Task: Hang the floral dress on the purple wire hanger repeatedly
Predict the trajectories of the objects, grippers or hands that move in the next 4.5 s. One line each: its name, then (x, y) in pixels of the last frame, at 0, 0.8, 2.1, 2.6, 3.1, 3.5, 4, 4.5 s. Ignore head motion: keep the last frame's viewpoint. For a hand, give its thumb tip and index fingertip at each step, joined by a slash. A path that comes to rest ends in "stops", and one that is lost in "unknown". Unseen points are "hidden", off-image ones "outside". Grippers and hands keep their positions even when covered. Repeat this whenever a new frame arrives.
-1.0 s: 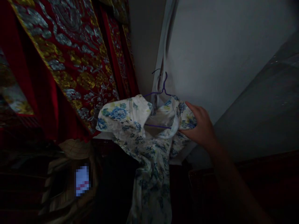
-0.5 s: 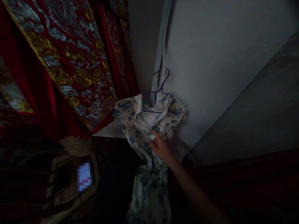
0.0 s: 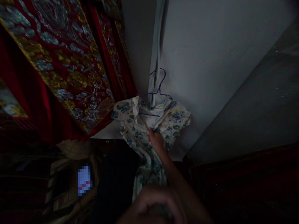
white dress with blue flowers: (149, 152) (149, 153) (153, 149) (154, 162) (151, 189) (155, 189) (149, 180) (146, 167)
left hand: outside (145, 138)/(146, 136) (116, 98)/(118, 100) (131, 142)/(130, 143) (153, 160)/(155, 164) (155, 151)/(164, 158) unknown
right hand: (149, 130)/(148, 139) (147, 135)/(146, 142) (155, 130)/(156, 139) (151, 162)/(156, 174) (163, 151)/(156, 158) (157, 170)/(149, 162) (165, 150)/(171, 150) unknown

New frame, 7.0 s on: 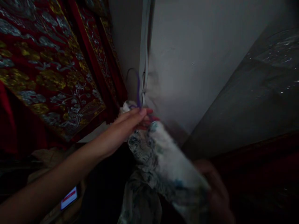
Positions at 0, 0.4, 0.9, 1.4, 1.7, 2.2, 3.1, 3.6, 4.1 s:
white dress with blue flowers: hidden (127, 181) (135, 169) (144, 155) (144, 158) (141, 154) (145, 152) (147, 147) (142, 154)
purple wire hanger: (141, 112) (113, 150) (116, 127) (141, 101) stops
left hand: (145, 108)/(153, 113) (118, 145)/(119, 154) (111, 112)/(111, 111) (133, 140)/(140, 130) (142, 157)/(144, 156) (144, 161)/(145, 151) (153, 116)/(153, 107) (147, 135)/(143, 118) (128, 107)/(129, 106)

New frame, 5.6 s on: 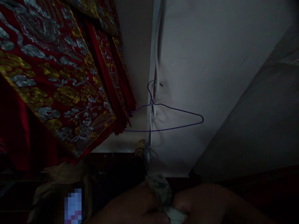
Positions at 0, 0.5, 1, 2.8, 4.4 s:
white dress with blue flowers: (163, 199) (155, 179) (154, 178) (154, 171) (155, 170)
purple wire hanger: (156, 116) (156, 116) (156, 116) (156, 116) (159, 110)
left hand: (167, 221)/(167, 218) (142, 184)/(140, 179) (119, 154)/(122, 152) (123, 117)/(123, 122) (137, 153)/(135, 144)
right hand: outside (165, 132)/(160, 126) (175, 132)/(174, 136) (207, 117)/(190, 119) (179, 128)/(183, 110)

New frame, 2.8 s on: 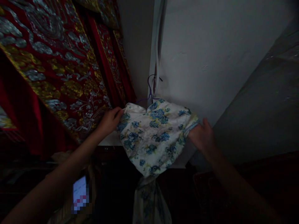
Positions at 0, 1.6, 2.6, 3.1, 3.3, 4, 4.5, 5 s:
white dress with blue flowers: (152, 159) (153, 157) (148, 170) (156, 168) (157, 168) (159, 168) (160, 168) (148, 167)
purple wire hanger: (153, 110) (158, 104) (161, 112) stops
left hand: (124, 111)/(124, 115) (137, 143)/(136, 135) (139, 172)/(125, 162) (156, 181)/(157, 184) (152, 182)/(155, 183) (153, 139)/(154, 128) (160, 125)/(160, 127) (108, 132)/(110, 132)
right hand: (203, 111)/(188, 113) (176, 121)/(181, 104) (154, 171)/(155, 181) (166, 140)/(164, 147) (178, 106)/(175, 115) (162, 124)/(162, 123) (163, 125)/(167, 126) (154, 156)/(155, 143)

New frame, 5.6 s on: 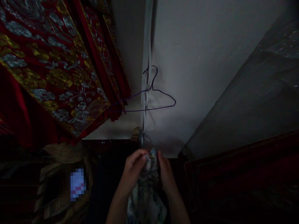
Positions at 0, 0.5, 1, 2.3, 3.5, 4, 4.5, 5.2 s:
white dress with blue flowers: (147, 190) (141, 194) (138, 168) (147, 164) (153, 156) (149, 152) (152, 159) (132, 167)
purple wire hanger: (148, 100) (148, 100) (148, 100) (148, 100) (148, 100) (148, 100) (137, 111) (106, 135)
left hand: (147, 154)/(150, 158) (144, 146)/(152, 145) (122, 142)/(115, 144) (121, 131)/(121, 126) (130, 98)/(129, 107) (114, 107)/(115, 109) (132, 100)/(135, 92) (111, 124)/(111, 110)
right hand: (159, 151)/(151, 158) (147, 166)/(140, 164) (148, 121)/(146, 109) (171, 130)/(166, 129) unknown

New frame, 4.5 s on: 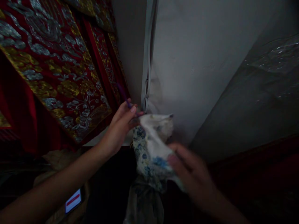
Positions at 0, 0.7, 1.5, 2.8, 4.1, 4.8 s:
white dress with blue flowers: (152, 165) (132, 174) (151, 162) stops
purple wire hanger: (138, 118) (109, 142) hidden (148, 109) stops
left hand: (133, 109)/(136, 101) (113, 131)/(113, 117) (145, 155)/(147, 150) (149, 167)/(149, 171) (151, 122)/(151, 127) (134, 115)/(131, 114)
right hand: (170, 155)/(167, 160) (163, 130)/(159, 131) unknown

